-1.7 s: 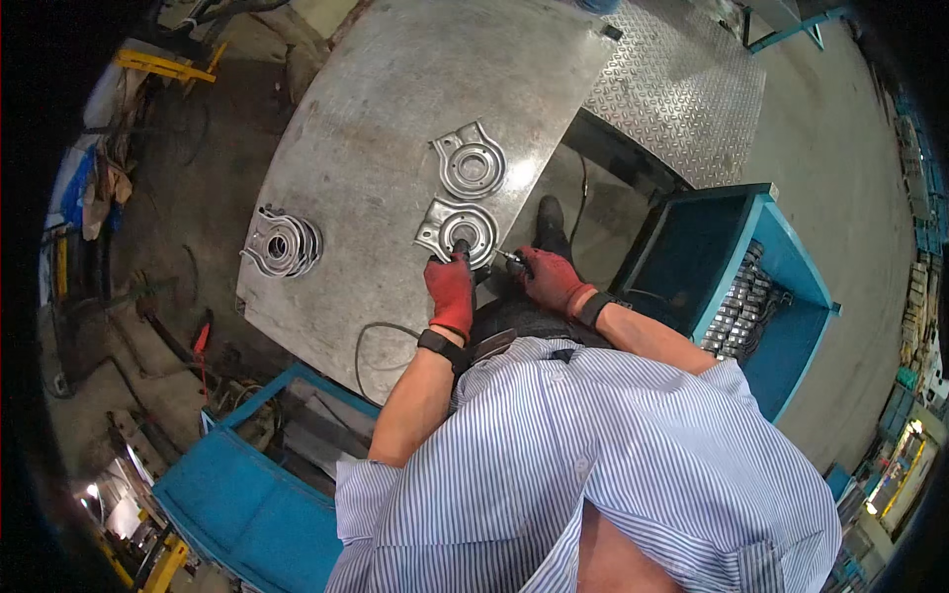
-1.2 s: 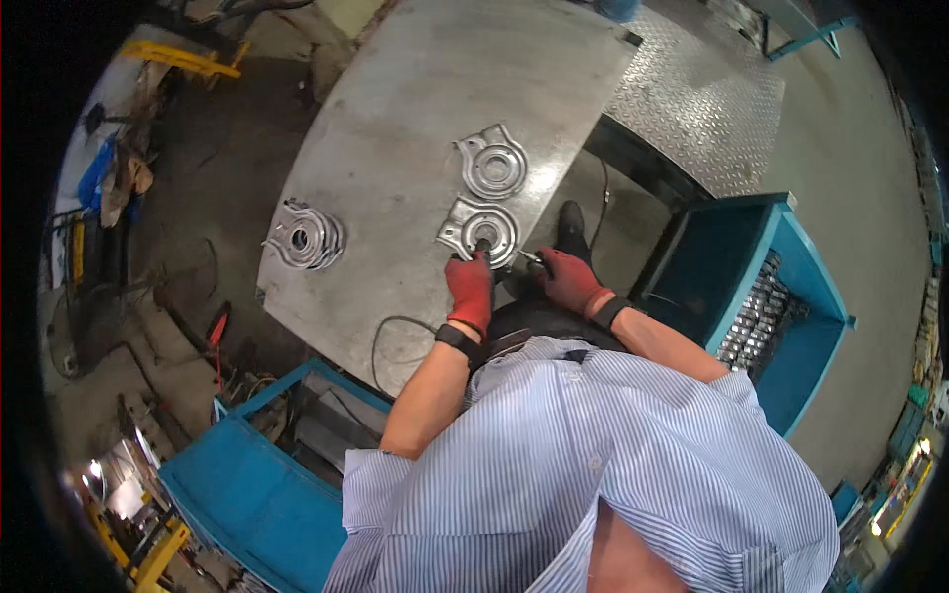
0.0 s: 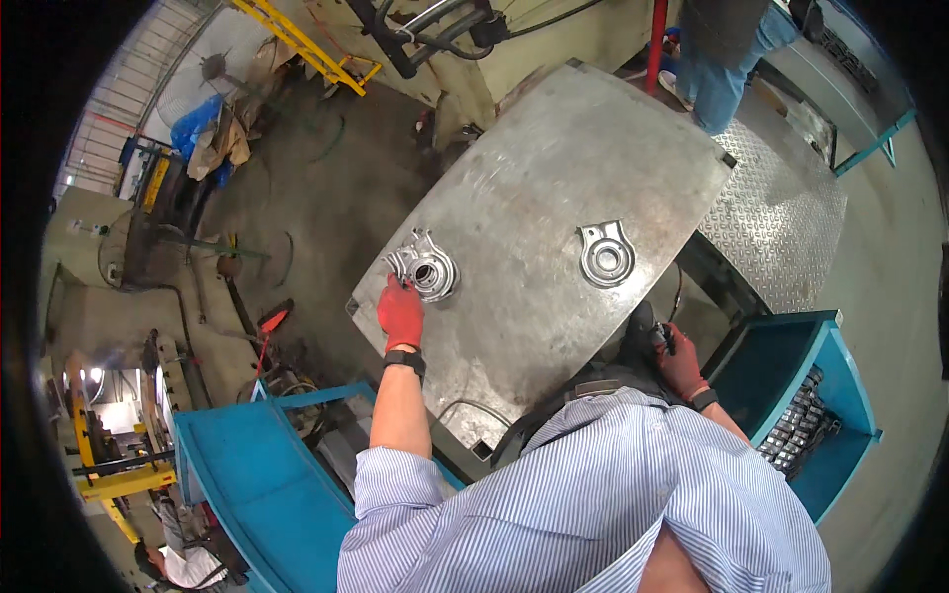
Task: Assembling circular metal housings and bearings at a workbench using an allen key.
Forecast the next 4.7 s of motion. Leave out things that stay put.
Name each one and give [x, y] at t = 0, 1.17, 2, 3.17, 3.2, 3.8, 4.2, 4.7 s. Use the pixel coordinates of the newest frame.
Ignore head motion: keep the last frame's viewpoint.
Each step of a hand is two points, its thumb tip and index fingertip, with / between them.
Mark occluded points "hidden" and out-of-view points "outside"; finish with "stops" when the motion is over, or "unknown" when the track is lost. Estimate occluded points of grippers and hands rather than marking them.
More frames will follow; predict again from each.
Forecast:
small handheld metal-tipped tool: [663, 335] [663, 333] [663, 330] [635, 324] stops
round stamped metal housing: [607, 255] [607, 255] [607, 270] [603, 288] [603, 288] [600, 289] [600, 288] [608, 289]
left hand: [415, 281]/[399, 273] [416, 263]/[396, 258] [605, 276]/[589, 279] [599, 299]/[584, 297] [599, 300]/[585, 297] [598, 299]/[575, 297] [595, 301]/[573, 300] [612, 298]/[596, 292]
right hand: [666, 345]/[667, 330] [663, 346]/[668, 327] [665, 346]/[668, 327] [641, 342]/[643, 325] stops

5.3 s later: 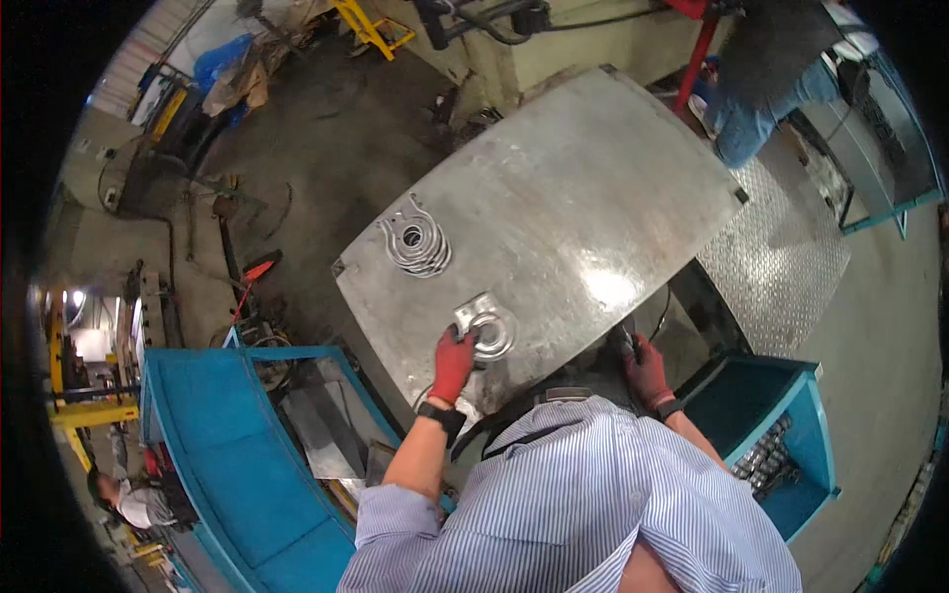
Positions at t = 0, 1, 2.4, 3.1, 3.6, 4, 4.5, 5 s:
small handheld metal-tipped tool: [629, 339] [648, 334] [736, 302] [723, 299] [697, 314] [668, 353] [613, 356] [608, 349]
round stamped metal housing: [486, 329] [391, 273] hidden [384, 277] stops
round stamped metal housing: hidden outside outside [610, 212] [603, 242] [579, 245] [566, 308] [573, 309]
left hand: [478, 330]/[462, 324] [403, 246]/[387, 234] outside [598, 226]/[597, 214] [585, 244]/[575, 227] [562, 256]/[555, 246] [564, 318]/[549, 319] [567, 320]/[551, 331]
right hand: [634, 353]/[637, 336] [650, 350]/[657, 336] [739, 310]/[741, 303] [728, 305]/[727, 291] [702, 323]/[702, 307] [669, 362]/[672, 345] [618, 372]/[621, 352] [613, 366]/[619, 346]

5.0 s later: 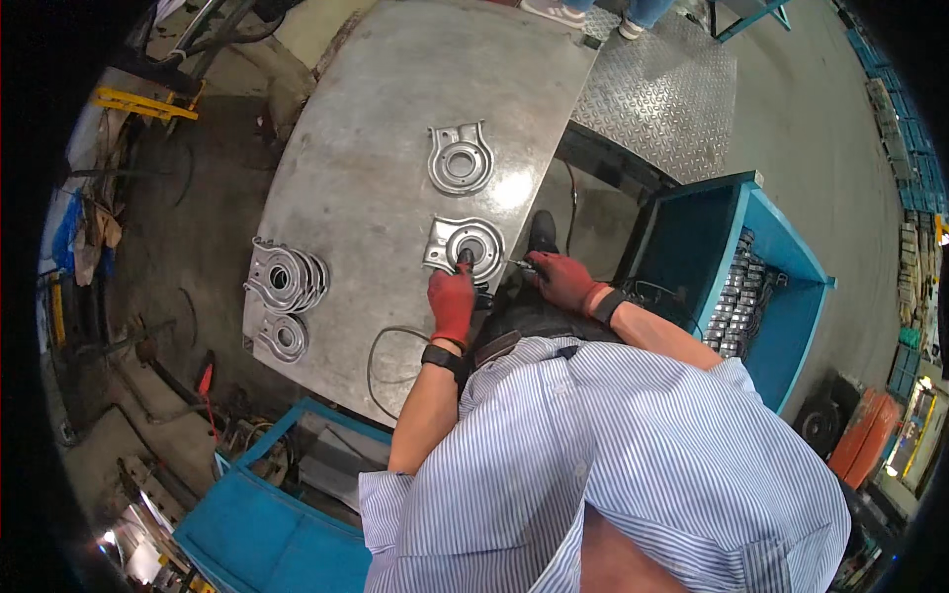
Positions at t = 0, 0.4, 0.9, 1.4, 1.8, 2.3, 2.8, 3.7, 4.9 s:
small handheld metal-tipped tool: [526, 267] [523, 265] [522, 269] [521, 270] [525, 270] [539, 257] [557, 258] [555, 255] [577, 251]
round stamped metal housing: [469, 249] [467, 249] [467, 252] [465, 251] [469, 252] [427, 305] [284, 346] [286, 333] [278, 329]
left hand: [470, 263]/[462, 281] [467, 268]/[454, 279] [468, 265]/[453, 281] [464, 265]/[450, 277] [470, 262]/[458, 271] [425, 309]/[417, 311] [276, 359]/[271, 358] [285, 350]/[292, 352] [459, 172]/[424, 164]
right hand: [540, 280]/[536, 258] [538, 280]/[534, 259] [538, 285]/[530, 264] [536, 286]/[530, 264] [536, 286]/[530, 265] [549, 269]/[544, 250] [563, 262]/[557, 249] [560, 269]/[557, 246] [582, 267]/[583, 246]

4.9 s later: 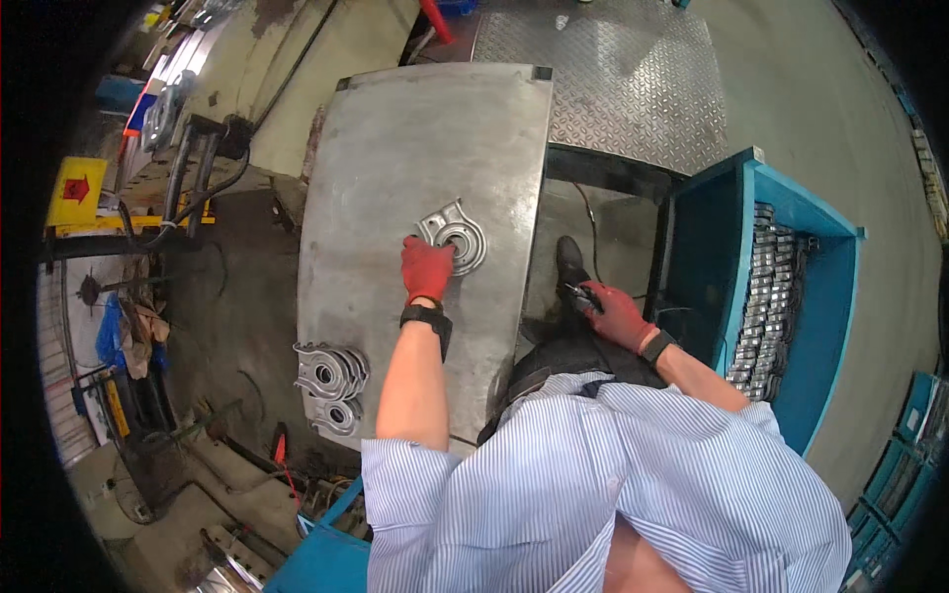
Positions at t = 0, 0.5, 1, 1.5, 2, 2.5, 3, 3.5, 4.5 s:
small handheld metal-tipped tool: [584, 295] [552, 308] [545, 306] [545, 310] [543, 306] [539, 306] [541, 304] [542, 302] [584, 294]
round stamped metal housing: [454, 242] [493, 289] [493, 291] [493, 291] [490, 293] [489, 291] [490, 291] [490, 291] [336, 422]
left hand: [458, 246]/[426, 246] [494, 300]/[481, 300] [497, 299]/[482, 299] [496, 299]/[481, 297] [494, 297]/[481, 294] [491, 296]/[479, 301] [491, 299]/[477, 301] [496, 297]/[484, 300] [333, 432]/[336, 433]
right hand: [592, 310]/[589, 288] [564, 322]/[557, 299] [560, 320]/[555, 301] [557, 322]/[552, 301] [555, 320]/[553, 300] [554, 318]/[551, 300] [555, 320]/[552, 303] [554, 313]/[552, 296] [588, 296]/[584, 282]

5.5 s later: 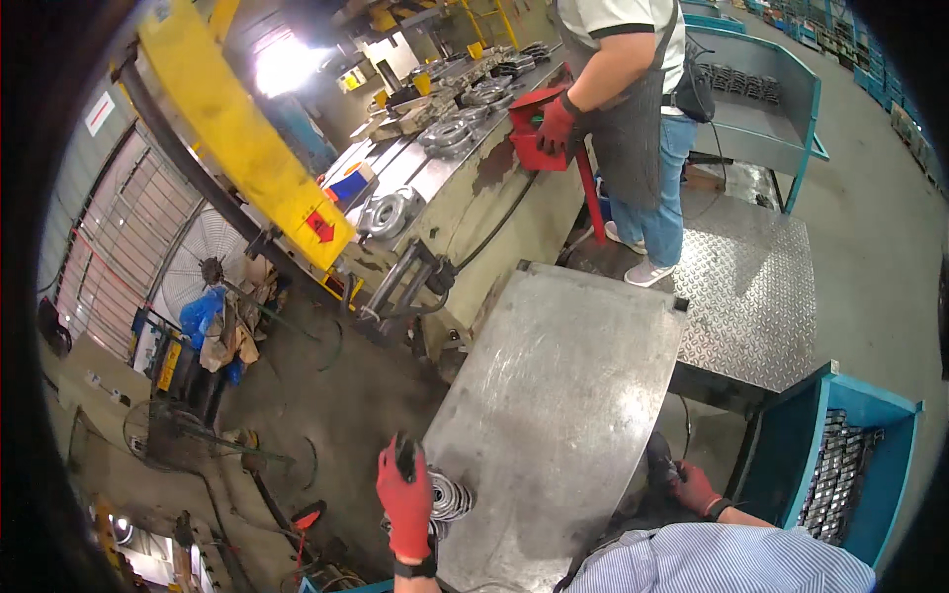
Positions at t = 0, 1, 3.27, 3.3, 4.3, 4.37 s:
small handheld metal-tipped tool: [672, 468] [744, 420] [695, 463] [693, 468] [631, 505] [632, 504]
round stamped metal housing: [385, 215] [401, 200] [580, 432] [576, 433] [590, 489] [591, 489]
left hand: [425, 455]/[404, 435] [406, 209]/[378, 194] [571, 436]/[564, 441] [568, 440]/[563, 445] [589, 494]/[577, 503] [591, 493]/[579, 501]
right hand: [678, 479]/[678, 467] [749, 421]/[750, 417] [698, 470]/[695, 458] [695, 476]/[693, 463] [639, 518]/[639, 501] [639, 518]/[639, 501]

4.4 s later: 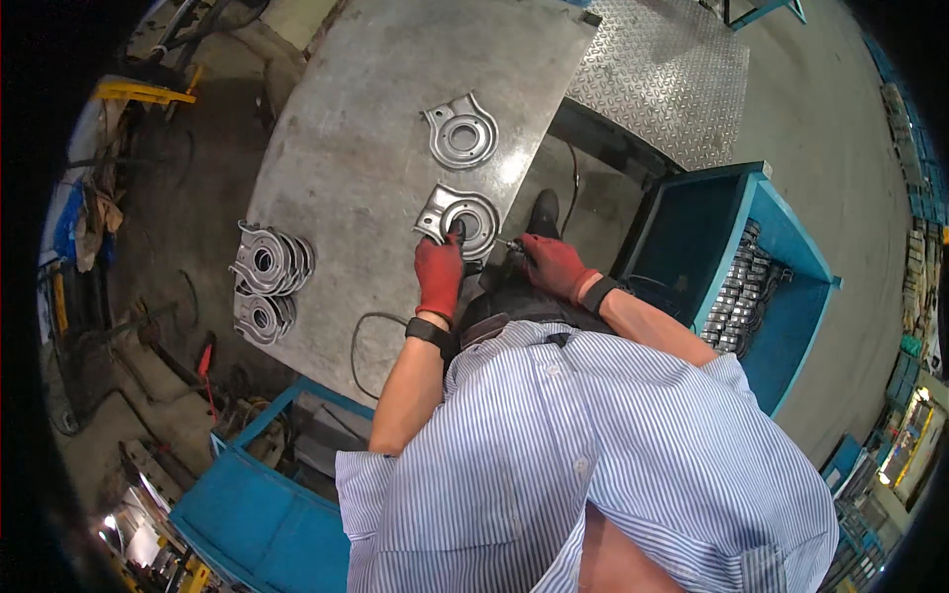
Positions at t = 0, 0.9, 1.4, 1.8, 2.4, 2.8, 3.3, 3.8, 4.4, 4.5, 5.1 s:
small handheld metal-tipped tool: [517, 246] [515, 247] [525, 238] [517, 245] [528, 235] [527, 242] [542, 241] [542, 236] [553, 241] [557, 241] [526, 240]
round stamped metal housing: [461, 222] [459, 222] [460, 223] [458, 224] [455, 238] [369, 337] [254, 337] [254, 320] stops
round stamped metal housing: [461, 133] [461, 133] [461, 133] [461, 133] [461, 133] [461, 133] [461, 133] [461, 133] [458, 135] [458, 137] [460, 208]
left hand: [463, 230]/[449, 242] [459, 231]/[447, 244] [457, 232]/[449, 241] [456, 234]/[445, 247] [454, 241]/[448, 248] [366, 340]/[360, 342] [257, 345]/[261, 345] [250, 335]/[236, 344] [458, 150]/[416, 144] [460, 144]/[418, 141] [462, 220]/[454, 217]
right hand: [528, 265]/[526, 242] [527, 264]/[526, 243] [533, 257]/[531, 233] [527, 263]/[526, 241] [532, 249]/[532, 225] [530, 251]/[528, 228] [547, 244]/[546, 228] [547, 250]/[547, 228] [553, 255]/[555, 239] [556, 254]/[557, 241] [538, 254]/[532, 234]

